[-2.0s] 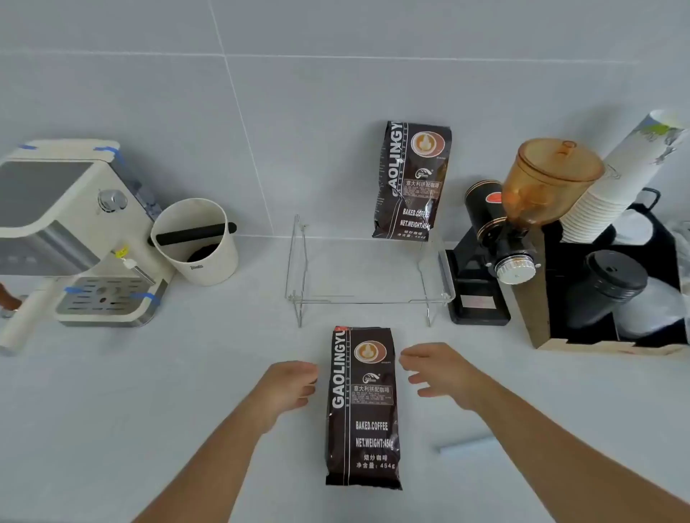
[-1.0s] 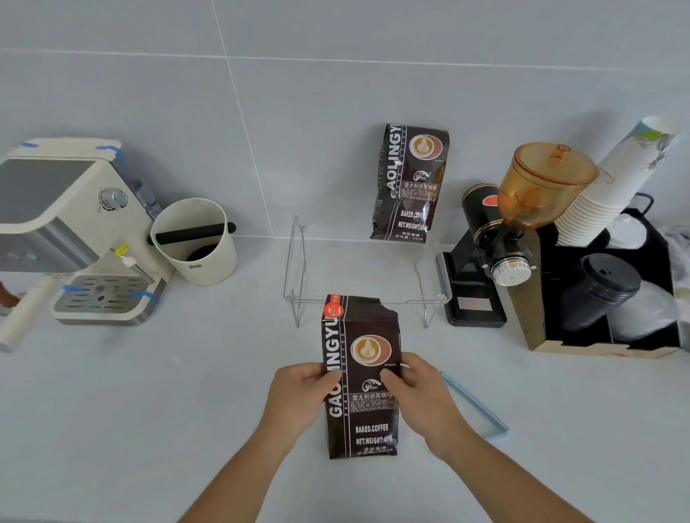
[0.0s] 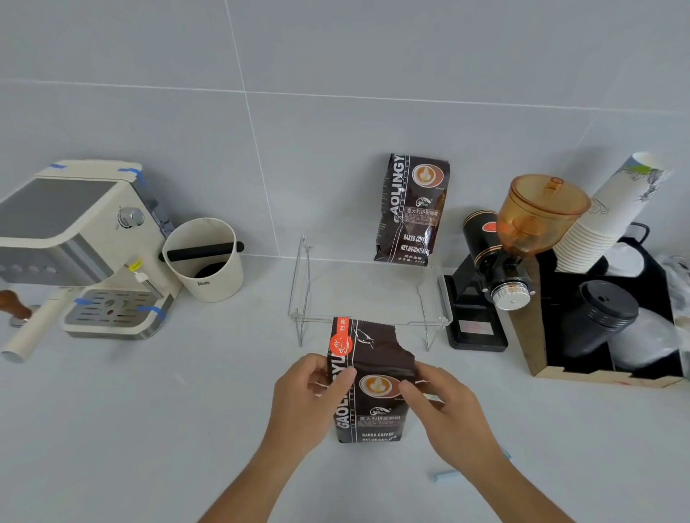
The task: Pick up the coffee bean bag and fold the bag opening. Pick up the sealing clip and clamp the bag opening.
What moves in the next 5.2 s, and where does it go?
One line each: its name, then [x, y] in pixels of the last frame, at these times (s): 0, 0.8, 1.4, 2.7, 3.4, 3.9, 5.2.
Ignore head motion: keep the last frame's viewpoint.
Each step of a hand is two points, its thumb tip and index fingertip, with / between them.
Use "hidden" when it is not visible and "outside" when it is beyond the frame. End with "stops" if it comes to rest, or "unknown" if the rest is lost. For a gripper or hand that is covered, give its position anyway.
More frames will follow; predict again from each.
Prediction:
dark brown coffee bean bag: [371, 386] [371, 389] [369, 393] [369, 415] [375, 412] stops
light blue sealing clip: [453, 473] [453, 473] [453, 473] [453, 473] [453, 473] [453, 473] [503, 380]
left hand: [351, 369]/[342, 372] [331, 338]/[342, 349] [344, 353]/[347, 323] [354, 388]/[360, 385] [351, 376]/[347, 379] [346, 380]/[344, 384] [330, 385]/[341, 378]
right hand: [404, 382]/[396, 364] [396, 349]/[391, 360] [386, 356]/[380, 334] [382, 394]/[372, 389] [402, 377]/[397, 377] [476, 387]/[469, 385] [501, 382]/[500, 387]

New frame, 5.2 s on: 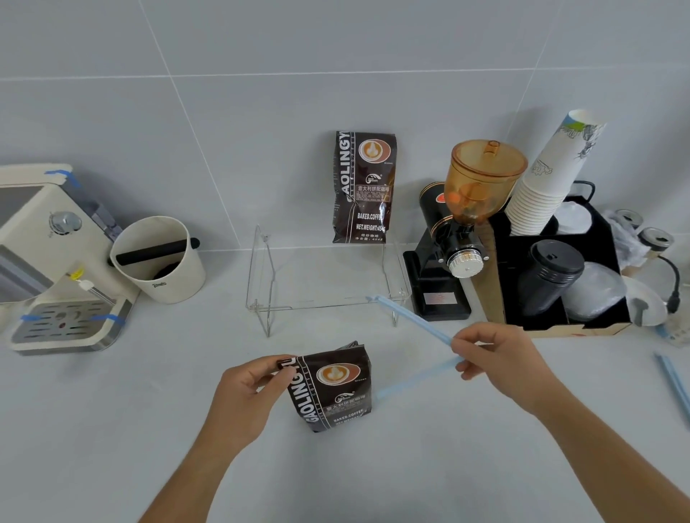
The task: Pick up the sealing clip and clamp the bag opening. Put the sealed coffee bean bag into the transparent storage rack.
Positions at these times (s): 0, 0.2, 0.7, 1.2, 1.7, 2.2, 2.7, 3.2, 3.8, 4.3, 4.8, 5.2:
dark brown coffee bean bag: [332, 387] [331, 386] [330, 387] [328, 389] [327, 391] [330, 391] [329, 388] [332, 387] [333, 385] [315, 330] [284, 233] [273, 179]
light blue sealing clip: [423, 343] [378, 343] [298, 365] [290, 364] [285, 370] [302, 366] [296, 361] [305, 357] [307, 351] [272, 272] [205, 117] [209, 52]
left hand: [288, 371]/[299, 363] [289, 368]/[300, 360] [290, 368]/[297, 360] [293, 367]/[296, 360] [284, 380]/[273, 327] [287, 364]/[272, 364] [286, 362]/[270, 370] [300, 393]/[299, 365] [304, 405]/[312, 381] [278, 348]/[286, 329] [249, 248]/[256, 227] [243, 189]/[250, 173]
right hand: [455, 347]/[454, 352] [416, 337]/[413, 341] [366, 337]/[357, 341] [366, 364]/[355, 348] [367, 361]/[358, 353] [366, 356]/[360, 346] [365, 356]/[357, 346] [366, 390]/[352, 374] [365, 389]/[359, 398] [351, 334]/[344, 340] [323, 234]/[316, 232] [307, 180]/[298, 180]

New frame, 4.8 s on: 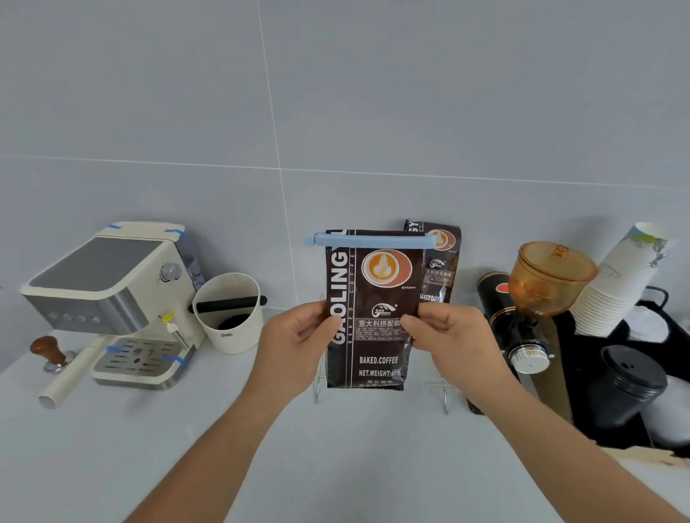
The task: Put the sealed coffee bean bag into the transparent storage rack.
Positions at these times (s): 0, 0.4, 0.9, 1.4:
dark brown coffee bean bag: [372, 313] [362, 262] [356, 259] [356, 262]
light blue sealing clip: [373, 240] [362, 200] [356, 215] [355, 220]
left hand: [336, 320]/[347, 303] [333, 266]/[341, 254] stops
right hand: [404, 317]/[399, 315] [389, 265]/[383, 265] [376, 263]/[368, 265] [374, 270]/[367, 262]

